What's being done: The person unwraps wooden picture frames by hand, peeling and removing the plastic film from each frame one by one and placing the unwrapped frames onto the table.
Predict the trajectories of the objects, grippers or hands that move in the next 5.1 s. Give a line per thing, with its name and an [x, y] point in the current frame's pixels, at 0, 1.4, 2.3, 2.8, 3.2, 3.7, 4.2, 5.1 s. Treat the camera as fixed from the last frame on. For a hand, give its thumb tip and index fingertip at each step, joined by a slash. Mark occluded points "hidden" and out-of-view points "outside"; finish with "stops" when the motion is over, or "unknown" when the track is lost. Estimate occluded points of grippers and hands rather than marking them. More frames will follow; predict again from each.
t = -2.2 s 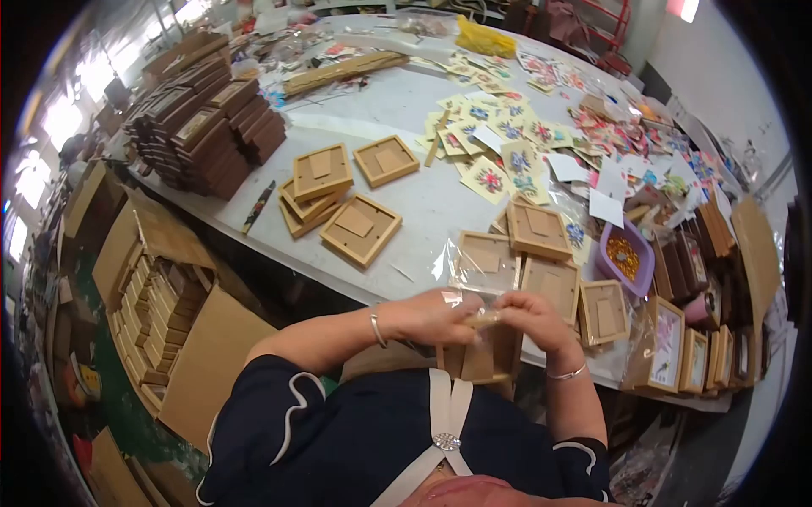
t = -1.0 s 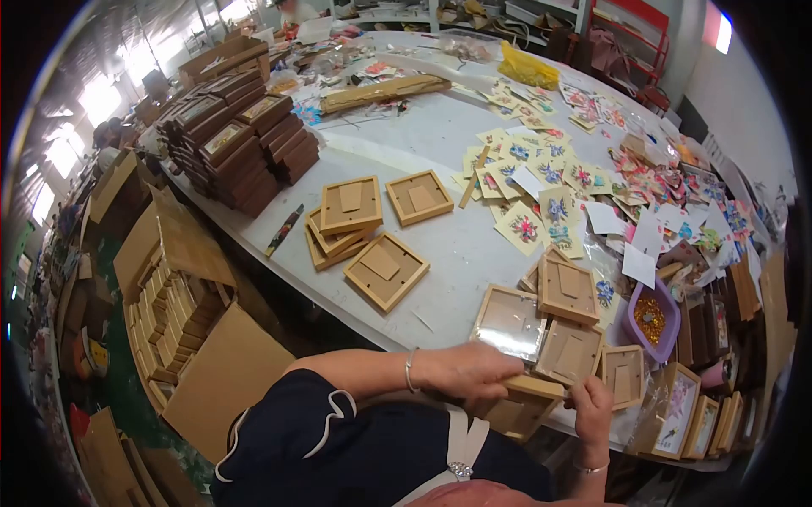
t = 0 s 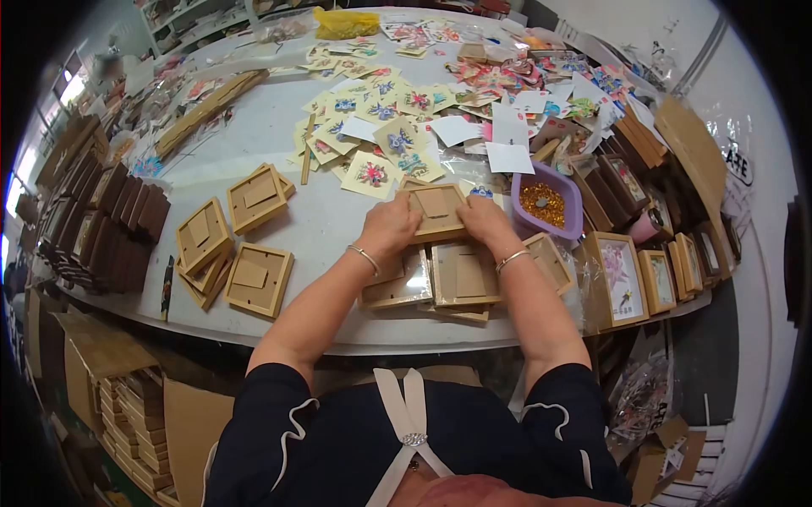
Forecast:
light wooden picture frame: [435, 210] [386, 366] [378, 364] [404, 303] [402, 313] [353, 299] [355, 284] [307, 262]
clear plastic film: hidden [394, 368] [246, 250] [375, 289] [364, 299] [325, 285] [314, 262] [273, 199]
left hand: [413, 213]/[403, 206] [400, 401]/[393, 399] [218, 247]/[221, 254] [354, 344]/[351, 325] [351, 342]/[355, 325] [319, 321]/[316, 315] [313, 302]/[308, 291] [279, 209]/[280, 208]
right hand: [465, 210]/[471, 212] [417, 350]/[411, 351] [407, 327]/[390, 319] [455, 274]/[435, 267] [457, 287]/[444, 279] [443, 252]/[428, 263] [391, 251]/[383, 244] [290, 178]/[282, 175]

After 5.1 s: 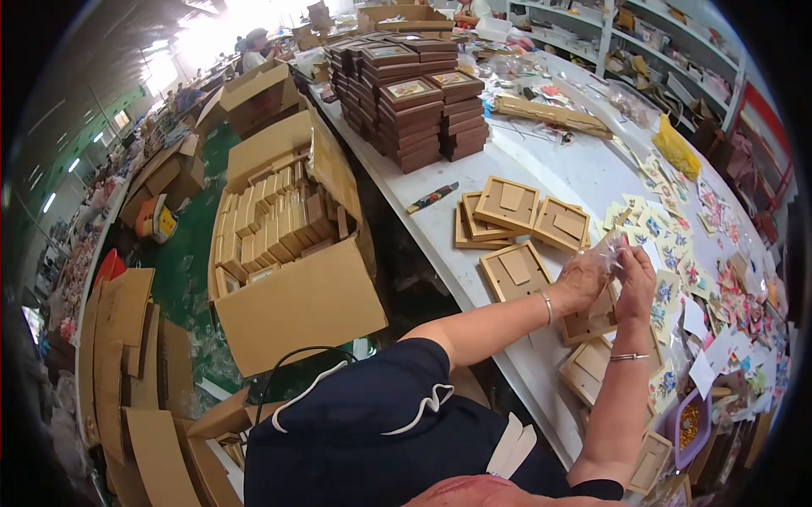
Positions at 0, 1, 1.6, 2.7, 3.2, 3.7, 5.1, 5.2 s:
light wooden picture frame: [590, 314] [586, 297] stops
light wooden picture frame: hidden [602, 370] [598, 358] [609, 363] [596, 396] [583, 398] [543, 407] [539, 410]
left hand: [614, 268]/[609, 266] [581, 397]/[600, 377] [595, 357]/[597, 337] [595, 348]/[605, 323] [587, 397]/[618, 375] [593, 409]/[616, 388] [559, 405]/[563, 393] [554, 409]/[554, 401]
right hand: [626, 255]/[620, 245] [600, 469]/[608, 455] [589, 415]/[610, 400] [624, 400]/[630, 380] [620, 404]/[619, 389] [611, 405]/[606, 390] [568, 410]/[553, 415] [567, 413]/[548, 411]

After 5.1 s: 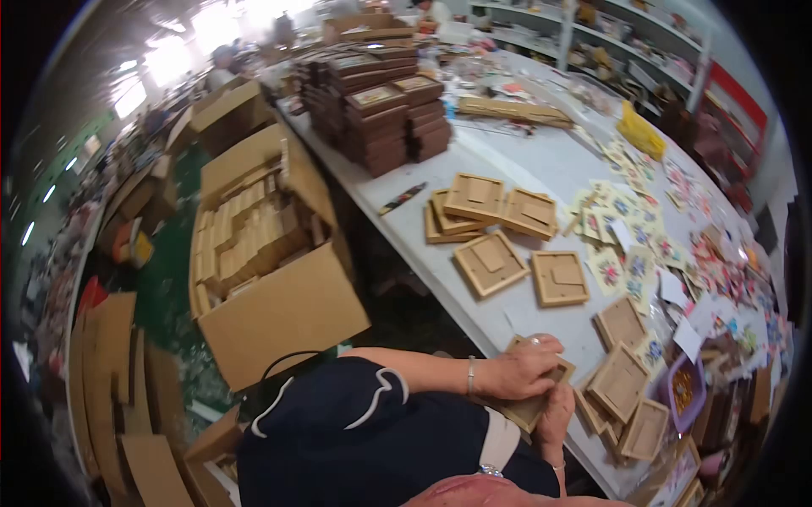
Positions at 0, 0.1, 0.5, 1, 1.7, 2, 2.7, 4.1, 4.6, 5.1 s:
light wooden picture frame: [530, 383] [528, 387] [549, 378] [609, 373] [557, 367] [560, 366] [524, 379] [523, 400] [521, 261] [532, 237]
clear plastic film: hidden hidden hidden [514, 367] [522, 329] [557, 342] [534, 332] [541, 376] [550, 481] hidden
left hand: [545, 378]/[549, 366] [542, 383]/[541, 375] [536, 407]/[531, 403] [487, 376]/[478, 373] [534, 365]/[532, 352] [529, 355]/[529, 352] [525, 316]/[524, 320] [498, 397]/[501, 379] [505, 257]/[503, 249] [583, 320]/[585, 303]
right hand: [556, 382]/[542, 389] [555, 385]/[537, 386] [572, 386]/[557, 387] [632, 390]/[625, 375] [576, 378]/[576, 367] [571, 383]/[581, 369] [546, 394]/[548, 372] [559, 395]/[554, 391] [569, 501]/[569, 498] [623, 421]/[635, 408]

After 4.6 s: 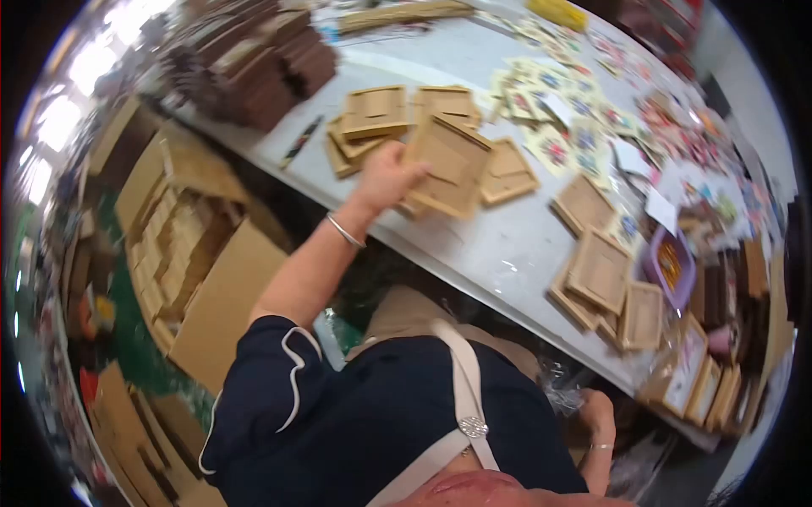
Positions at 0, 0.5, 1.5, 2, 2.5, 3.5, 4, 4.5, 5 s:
light wooden picture frame: [447, 165] [455, 137] stops
light wooden picture frame: [599, 270] [607, 271] [553, 269] [517, 290] [504, 298] [503, 307] [519, 311] [507, 326] [496, 326]
left hand: [423, 168]/[418, 159] [540, 215]/[536, 194] [530, 249]/[538, 232] [521, 276]/[520, 263] [509, 313]/[493, 312] [499, 346]/[481, 339] [492, 355]/[463, 344] [449, 357]/[422, 349] [447, 328]/[426, 330]
right hand: [584, 404]/[583, 399] [616, 317]/[626, 300] [576, 273]/[567, 275] [542, 284]/[537, 268] [531, 292]/[525, 283] [520, 307]/[519, 290] [543, 308]/[539, 295] [528, 334]/[527, 311] [518, 333]/[510, 311]

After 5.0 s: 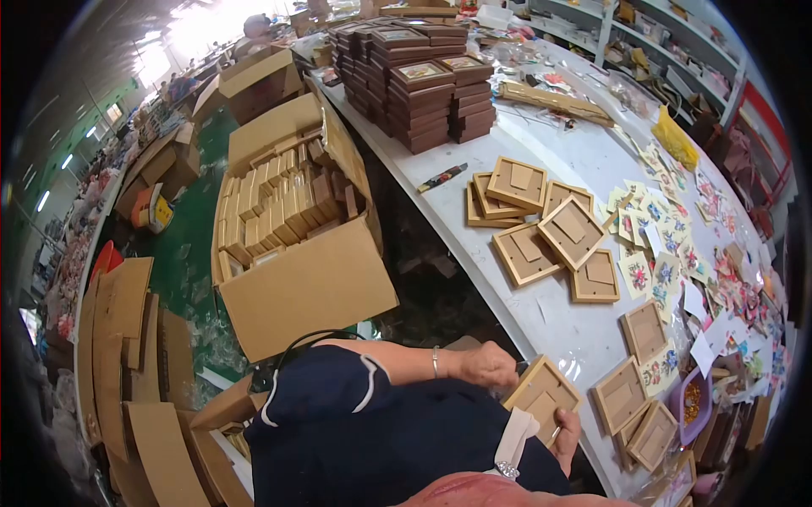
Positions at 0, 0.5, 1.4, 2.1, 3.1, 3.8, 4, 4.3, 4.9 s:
light wooden picture frame: [539, 402] [560, 381] [568, 399] [569, 416] [568, 209] stops
light wooden picture frame: [620, 395] [620, 395] [620, 395] [620, 395] [623, 396] [598, 392] [592, 389] [563, 391] [601, 379]
clear plastic film: [558, 368] [580, 378] [617, 394] [618, 402] hidden hidden hidden hidden hidden
left hand: [516, 381]/[496, 377] [526, 362]/[528, 366] [575, 379]/[576, 361] [564, 386]/[568, 378] [613, 380]/[618, 367] [597, 387]/[609, 374] [587, 393]/[599, 380] [571, 383]/[574, 375] [534, 402]/[529, 395]
right hand: [559, 411]/[559, 392] [587, 395]/[592, 378] [592, 387]/[583, 369] [625, 409]/[614, 403] [618, 428]/[624, 431] [612, 402]/[611, 395] [603, 399]/[605, 389] [578, 394]/[575, 385] [621, 395]/[610, 382]

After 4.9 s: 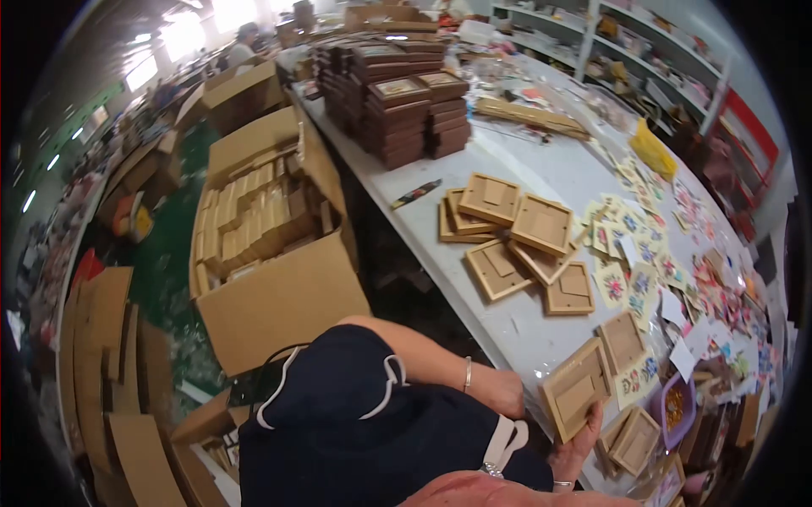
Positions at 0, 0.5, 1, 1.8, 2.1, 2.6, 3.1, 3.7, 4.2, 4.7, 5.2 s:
light wooden picture frame: [577, 389] [561, 393] [549, 402] [557, 410] [582, 410] [557, 400] [550, 404] [547, 412] [551, 402] [565, 388] [600, 294]
clear plastic film: [543, 384] [546, 380] [550, 376] [544, 381] [548, 379] [569, 369] [564, 380] [558, 391] [564, 376] [536, 329] [447, 354]
left hand: [510, 413]/[504, 407] [544, 385]/[537, 370] [538, 385]/[527, 379] [527, 384]/[517, 384] [523, 393]/[526, 389] [533, 393]/[547, 378] [519, 392]/[537, 377] [505, 402]/[532, 384] [521, 390]/[534, 383] [524, 328]/[522, 330] [430, 353]/[429, 342]
right hand: [599, 404]/[587, 391] [586, 405]/[585, 391] [580, 407]/[587, 394] [576, 418]/[583, 404] [598, 422]/[606, 407] [576, 406]/[579, 401] [574, 409]/[568, 411] [572, 420]/[568, 425] [560, 408]/[556, 384] [573, 405]/[574, 372] [612, 296]/[611, 301]

